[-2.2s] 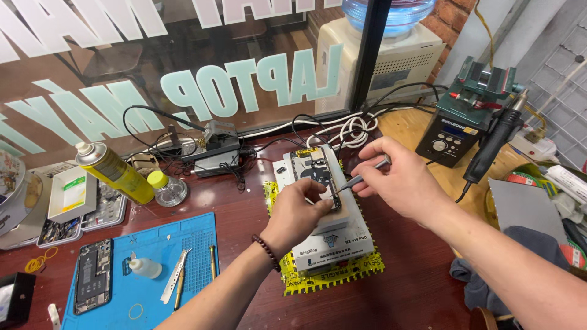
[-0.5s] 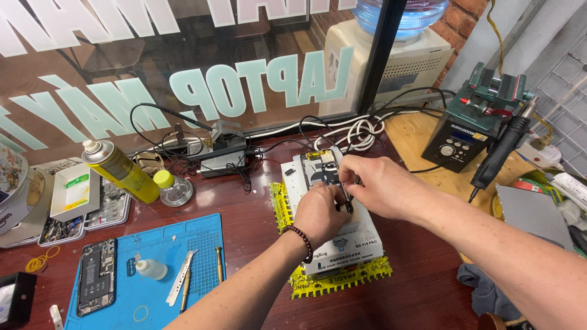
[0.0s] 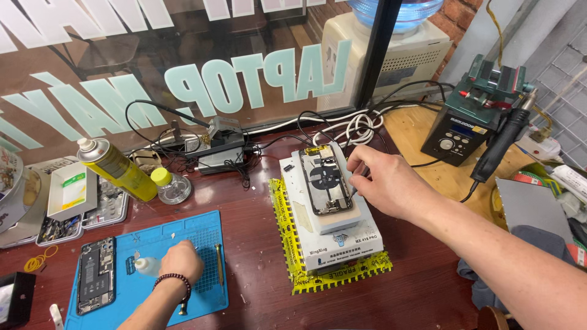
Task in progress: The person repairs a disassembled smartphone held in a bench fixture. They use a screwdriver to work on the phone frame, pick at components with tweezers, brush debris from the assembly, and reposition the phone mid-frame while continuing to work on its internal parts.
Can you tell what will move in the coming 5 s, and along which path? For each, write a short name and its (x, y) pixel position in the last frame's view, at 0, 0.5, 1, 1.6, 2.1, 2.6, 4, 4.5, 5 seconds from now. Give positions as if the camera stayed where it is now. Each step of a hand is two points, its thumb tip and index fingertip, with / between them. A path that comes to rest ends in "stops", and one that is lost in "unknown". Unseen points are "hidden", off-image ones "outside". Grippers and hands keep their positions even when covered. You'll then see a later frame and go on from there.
smartphone mid-frame with round black coil: (325, 180) (325, 180) (325, 180) (325, 180) (325, 180) (330, 182) (324, 193) (318, 193) (318, 193)
grey-blue precision screwdriver: (358, 182) (356, 180) (395, 159) (390, 169) (407, 193) hidden (379, 184) (372, 201) (351, 199)
flat metal pry blade: (199, 244) (219, 206) (241, 165) (365, 185) (381, 182) hidden (332, 167) (318, 165) (310, 154)
left hand: (193, 259)/(191, 251) (185, 263)/(183, 265) (244, 169)/(245, 171) (361, 172)/(363, 175) (298, 157)/(296, 158) (300, 157)/(302, 154) (295, 175)/(298, 181) (295, 170)/(297, 180) (305, 184)/(305, 190)
right hand: (352, 178)/(354, 167) (350, 177)/(352, 165) (396, 151)/(405, 122) (371, 162)/(373, 173) (379, 162)/(383, 176) (358, 203)/(368, 212) (350, 141)/(345, 144) (347, 152)/(345, 162) (317, 160)/(317, 169)

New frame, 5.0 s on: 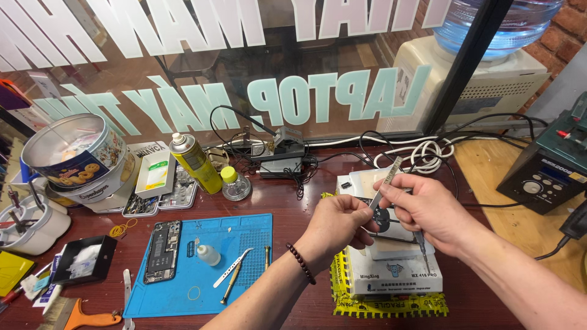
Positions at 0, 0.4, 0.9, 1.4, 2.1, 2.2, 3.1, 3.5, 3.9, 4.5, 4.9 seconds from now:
grey-blue precision screwdriver: (419, 237) (431, 214) (476, 234) (482, 222) (458, 206) (457, 207) (385, 187) (329, 215) (382, 255) (466, 207) (470, 212)
flat metal pry blade: (385, 183) (380, 182) (401, 178) (394, 182) (389, 175) (389, 177) (352, 176) (290, 187) (331, 208) (388, 188) (386, 189)
left hand: (370, 211)/(369, 217) (385, 204)/(387, 200) (406, 183)/(403, 184) (398, 186)/(396, 189) (395, 177)/(390, 183) (395, 178)/(391, 184) (360, 181)/(358, 191) (296, 191)/(297, 198) (336, 210)/(329, 215) (390, 188)/(385, 185) (391, 192)/(390, 189)
right hand: (386, 188)/(384, 197) (401, 193)/(399, 186) (518, 198)/(496, 211) (492, 208)/(491, 204) (466, 191)/(470, 179) (461, 192)/(466, 176) (380, 183)/(370, 189) (314, 205)/(316, 218) (383, 246)/(381, 239) (471, 202)/(472, 199) (477, 207)/(479, 204)

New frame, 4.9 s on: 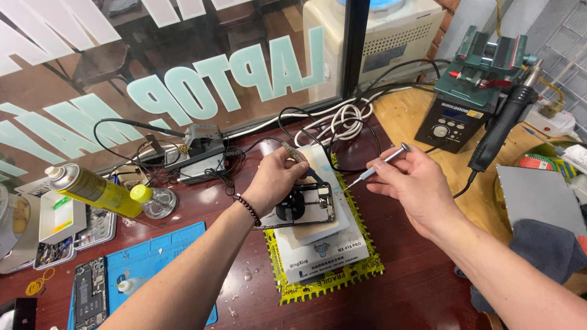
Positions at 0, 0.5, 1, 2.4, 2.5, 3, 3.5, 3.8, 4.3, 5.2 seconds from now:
grey-blue precision screwdriver: (374, 169) (365, 169) (357, 168) (345, 167) (346, 164) (346, 160) (351, 163) (354, 165) (352, 167) hidden
flat metal pry blade: (303, 163) (305, 164) (306, 165) (303, 165) (303, 164) (301, 164) (316, 152) (319, 157) (323, 162) (221, 168)
left hand: (307, 165)/(307, 161) (308, 167)/(309, 164) (309, 168)/(310, 167) (307, 167)/(306, 168) (307, 166)/(305, 166) (304, 165)/(306, 167) (323, 157)/(327, 159) (324, 163)/(327, 163) (324, 171)/(325, 167) (226, 164)/(231, 165)
right hand: (378, 163)/(381, 159) (368, 164)/(372, 159) (359, 163)/(361, 160) (346, 165)/(347, 160) (346, 162)/(347, 157) (347, 158)/(354, 141) (353, 160)/(360, 140) (356, 162)/(363, 142) (353, 165)/(360, 146) (310, 217)/(305, 175)

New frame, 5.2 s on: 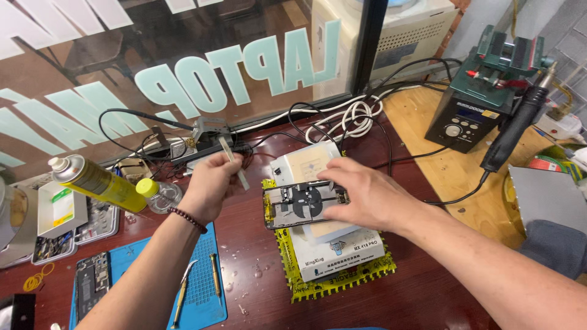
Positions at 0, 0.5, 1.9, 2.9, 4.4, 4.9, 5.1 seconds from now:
smartphone mid-frame with round black coil: (305, 204) (307, 176) (325, 194) (324, 210) stops
grey-blue precision screwdriver: hidden hidden (409, 168) (375, 171) (347, 151) (336, 144) (340, 145)
flat metal pry blade: (234, 163) (253, 253) (255, 277) stops
curved silver tweezers: (185, 274) (185, 274) (383, 171) (357, 176) (339, 168) hidden hidden
left hand: (239, 159)/(243, 161) (255, 254)/(253, 257) (313, 194)/(344, 159) (339, 225)/(315, 187) (323, 173)/(331, 167) (329, 171)/(340, 164) (329, 171)/(339, 164)
right hand: (329, 216)/(323, 173) (307, 205)/(321, 161) (381, 172)/(380, 171) (362, 184)/(358, 175) (356, 161)/(351, 159) (349, 160)/(346, 155) (356, 159)/(344, 155)

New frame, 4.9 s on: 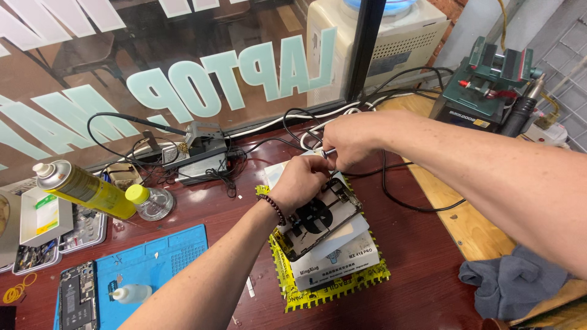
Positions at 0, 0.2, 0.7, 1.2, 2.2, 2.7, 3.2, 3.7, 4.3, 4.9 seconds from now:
grey-blue precision screwdriver: (331, 152) (334, 153) (343, 159) (334, 150) (344, 127) (349, 156) (362, 122) (354, 157) (347, 158) (341, 163)
curved silver tweezers: hidden hidden hidden hidden (345, 170) (338, 166) (331, 162) (324, 161) stops
left hand: (323, 178)/(334, 172) (323, 178)/(333, 171) (323, 176)/(332, 170) (328, 174)/(334, 172) (340, 178)/(336, 173) (341, 181)/(337, 175) (334, 174)/(331, 171) stops
right hand: (344, 168)/(340, 163) (351, 167)/(338, 163) (350, 171)/(341, 167) (350, 170)/(343, 166) (349, 127)/(357, 142) (339, 173)/(338, 165) (352, 131)/(349, 143) (353, 143)/(358, 130) (345, 146)/(346, 136) (338, 148)/(340, 140)

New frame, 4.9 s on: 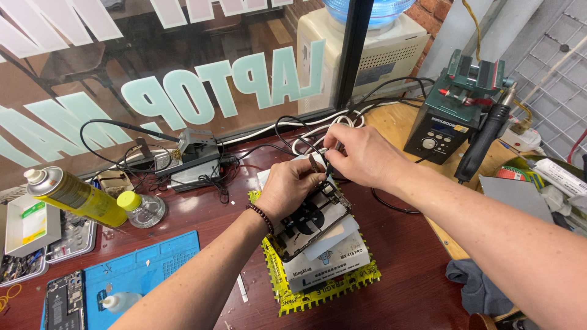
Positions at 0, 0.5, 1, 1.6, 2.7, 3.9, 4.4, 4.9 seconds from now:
grey-blue precision screwdriver: (331, 165) (328, 165) (327, 172) hidden hidden (371, 199) (301, 195) (180, 264)
curved silver tweezers: (315, 165) (314, 164) (314, 165) (314, 164) (308, 152) (286, 162) (285, 205) hidden
left hand: (322, 176)/(322, 171) (323, 176)/(322, 172) (323, 177)/(321, 172) (322, 175)/(322, 171) (319, 162)/(318, 167) (291, 157)/(293, 171) (294, 208)/(299, 217) (187, 272)/(179, 282)
right hand: (328, 151)/(330, 144) (323, 142)/(326, 144) (328, 161)/(319, 155) (344, 182)/(341, 167) (337, 211)/(342, 196) (348, 146)/(336, 150) (291, 153)/(281, 159) (285, 178)/(277, 179)

